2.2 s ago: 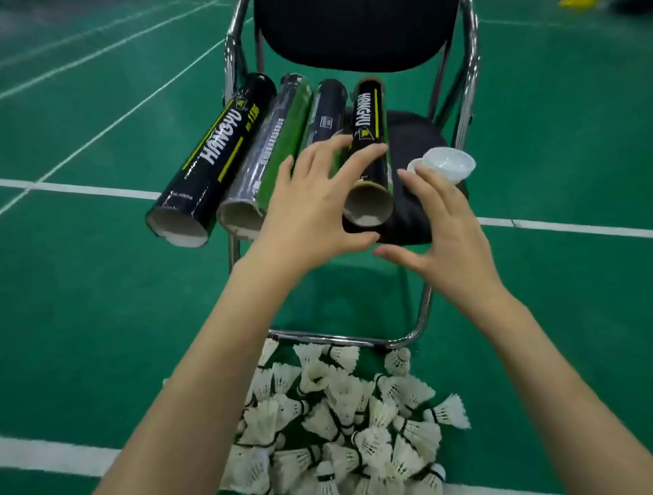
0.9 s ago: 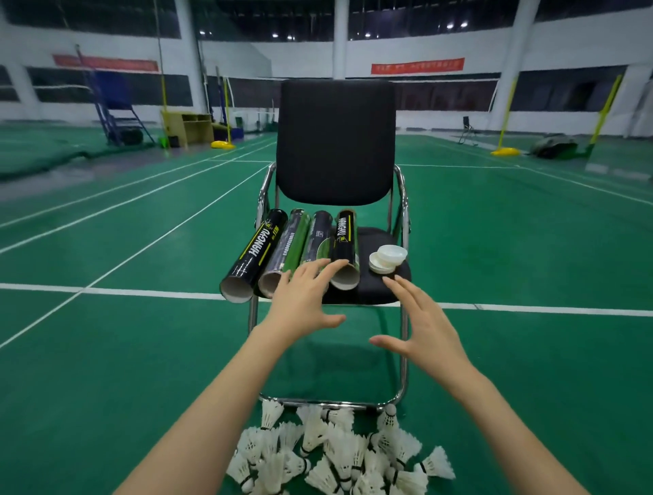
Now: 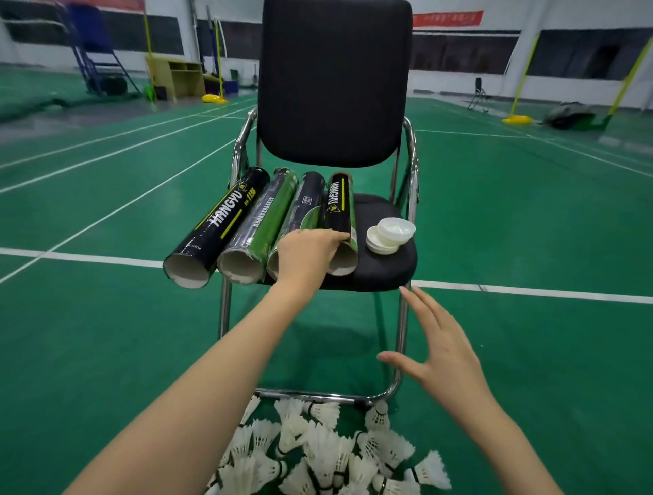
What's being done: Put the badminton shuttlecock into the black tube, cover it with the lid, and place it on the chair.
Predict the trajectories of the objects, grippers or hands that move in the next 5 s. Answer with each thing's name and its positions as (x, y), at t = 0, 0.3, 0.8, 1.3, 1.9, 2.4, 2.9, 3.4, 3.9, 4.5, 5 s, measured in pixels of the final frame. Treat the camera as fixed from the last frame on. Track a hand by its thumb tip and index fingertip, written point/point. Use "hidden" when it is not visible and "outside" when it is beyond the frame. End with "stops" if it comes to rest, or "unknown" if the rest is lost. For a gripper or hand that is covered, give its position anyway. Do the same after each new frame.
black and green shuttlecock tube: (341, 219) (343, 233) (389, 288) (533, 449) (300, 447) outside outside outside outside outside outside
white feather shuttlecock: hidden hidden hidden hidden hidden hidden (352, 478) (345, 481) outside hidden hidden
left hand: (335, 242)/(346, 235) (337, 248)/(345, 236) (444, 414)/(426, 292) outside (378, 482)/(386, 389) outside/(307, 418) outside/(306, 449) outside/(295, 454) outside/(309, 471) outside/(278, 492) outside/(283, 490)
right hand: (376, 351)/(400, 284) (364, 328)/(392, 262) (422, 361)/(438, 294) unknown

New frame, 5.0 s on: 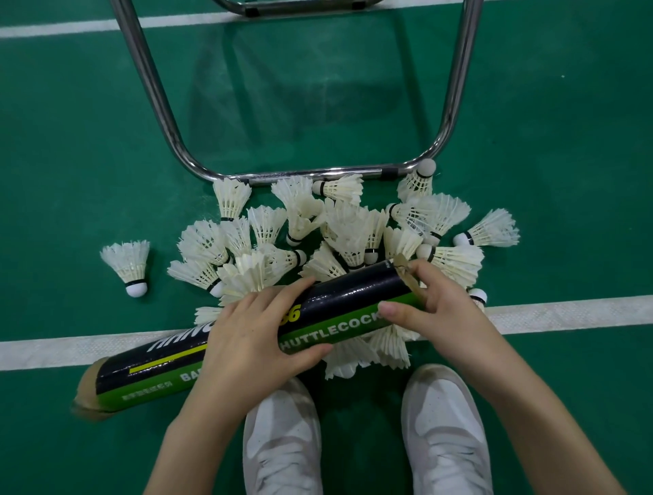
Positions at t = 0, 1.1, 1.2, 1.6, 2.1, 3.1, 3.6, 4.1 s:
black and green shuttlecock tube: (253, 339) (225, 341) (226, 341) (227, 342) (233, 340) (242, 339) (239, 338) (232, 334)
white feather shuttlecock: (347, 223) (354, 225) (360, 227) (387, 212) (389, 258) hidden hidden hidden
left hand: (334, 344)/(314, 278) (304, 339)/(281, 276) (304, 340)/(281, 277) (304, 336)/(280, 276) (308, 337)/(285, 277) (316, 345)/(296, 282) (316, 350)/(298, 283) (316, 330)/(292, 272)
right hand: (375, 305)/(378, 278) (364, 227)/(360, 221) (369, 228)/(367, 226) (406, 205)/(403, 199) (400, 268)/(397, 259) (347, 318)/(356, 286) (350, 325)/(351, 290) (395, 262)/(387, 257)

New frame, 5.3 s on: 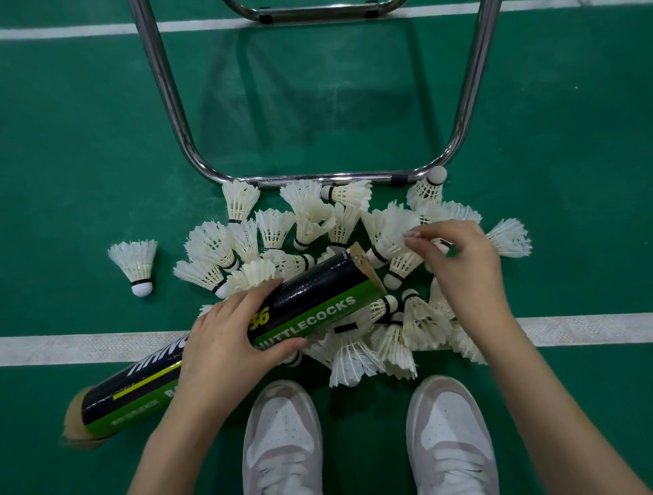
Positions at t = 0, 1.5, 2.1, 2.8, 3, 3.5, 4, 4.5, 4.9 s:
black and green shuttlecock tube: (225, 347) (239, 343) stops
white feather shuttlecock: (403, 266) (403, 266) (403, 266) (403, 266) (410, 258) (402, 270) (428, 265) (394, 282) (391, 289)
left hand: (305, 340)/(280, 277) (316, 349)/(297, 286) (320, 351)/(302, 287) (320, 342)/(297, 281) (322, 341)/(297, 280) (317, 342)/(294, 280) (318, 342)/(294, 282) (318, 343)/(296, 283) (317, 347)/(296, 286)
right hand: (404, 238)/(403, 234) (353, 313)/(366, 276) (356, 321)/(363, 284) (422, 248)/(424, 232) (415, 255)/(418, 235) (408, 268)/(408, 261) (436, 259)/(445, 246) (378, 303)/(389, 273) (367, 311)/(387, 268)

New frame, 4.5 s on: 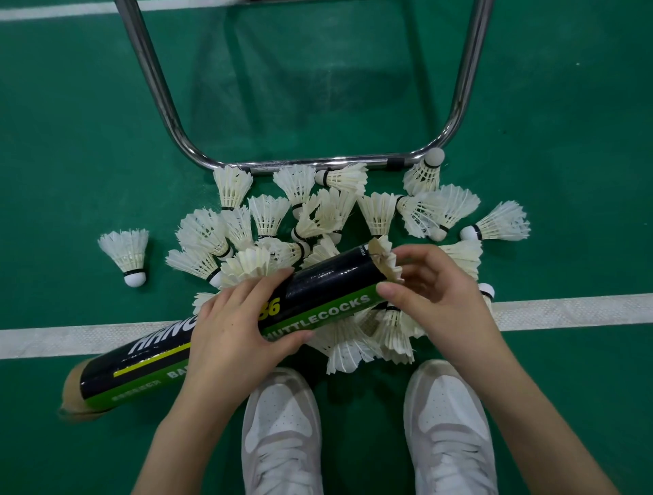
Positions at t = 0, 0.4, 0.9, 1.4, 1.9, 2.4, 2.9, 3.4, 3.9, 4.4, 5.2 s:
white feather shuttlecock: (460, 256) (460, 256) (460, 256) (460, 256) (460, 256) (460, 256) (448, 254) (441, 242) (434, 251) (398, 266) hidden
left hand: (313, 329)/(290, 270) (312, 334)/(291, 272) (314, 332)/(294, 271) (317, 335)/(296, 272) (314, 332)/(293, 269) (315, 333)/(293, 271) (316, 333)/(293, 271) (315, 333)/(293, 271) (316, 332)/(295, 270) (318, 335)/(297, 272) (324, 338)/(305, 273)
right hand: (374, 288)/(385, 257) (363, 296)/(383, 252) (354, 303)/(374, 253) (356, 306)/(380, 255) (391, 284)/(391, 262) (472, 264)/(481, 252) (457, 258)/(469, 247) (461, 246)/(469, 234) (455, 252)/(460, 236) (383, 283)/(388, 260) (360, 307)/(373, 281)

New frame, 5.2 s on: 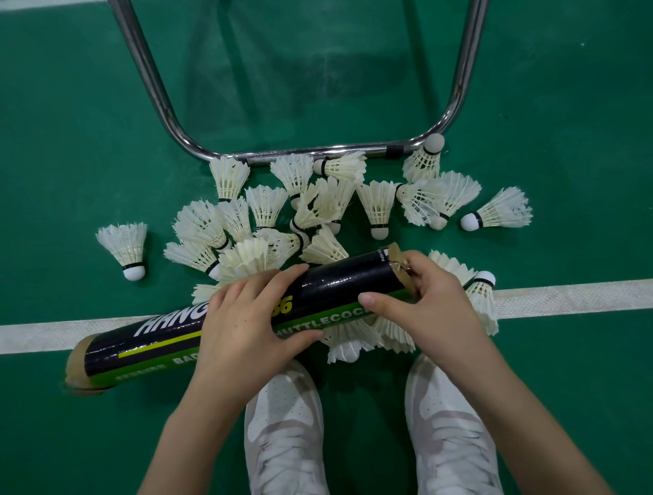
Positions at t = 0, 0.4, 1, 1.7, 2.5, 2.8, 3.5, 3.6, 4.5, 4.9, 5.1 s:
white feather shuttlecock: (449, 268) (449, 268) (449, 268) (449, 268) (454, 271) (454, 246) (430, 254) (429, 252) (411, 272) hidden hidden
right hand: (358, 297)/(371, 271) (358, 299)/(358, 272) (379, 291)/(376, 271) (443, 276)/(447, 247) (456, 267)/(454, 243) (463, 241)/(467, 214) (412, 260)/(423, 228) (411, 259)/(423, 226) (374, 291)/(409, 229) (380, 294)/(405, 230) (382, 292)/(396, 235)

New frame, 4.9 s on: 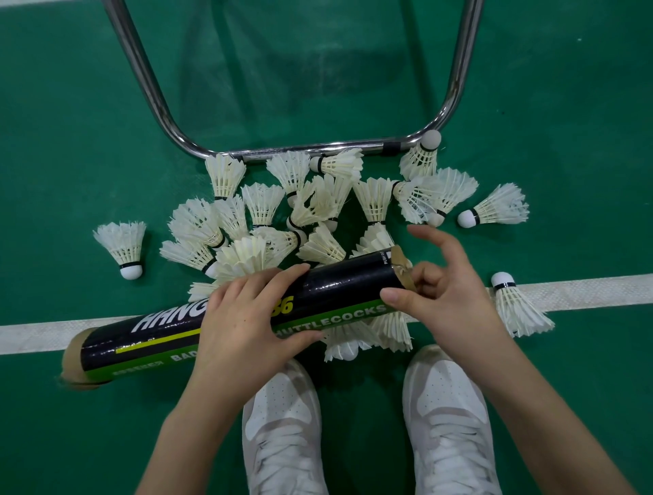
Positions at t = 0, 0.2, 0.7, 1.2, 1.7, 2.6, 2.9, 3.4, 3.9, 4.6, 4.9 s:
white feather shuttlecock: (516, 306) (516, 306) (516, 306) (516, 306) (518, 305) (520, 304) (498, 288) (457, 281) (435, 283) hidden hidden
right hand: (377, 293)/(402, 228) (379, 290)/(393, 233) (368, 297)/(395, 227) (374, 299)/(385, 230) (439, 294)/(437, 264) (492, 337)/(509, 301) (488, 319)/(501, 294) (405, 304)/(453, 272) (372, 299)/(408, 254) (379, 296)/(403, 235) (366, 310)/(400, 234)

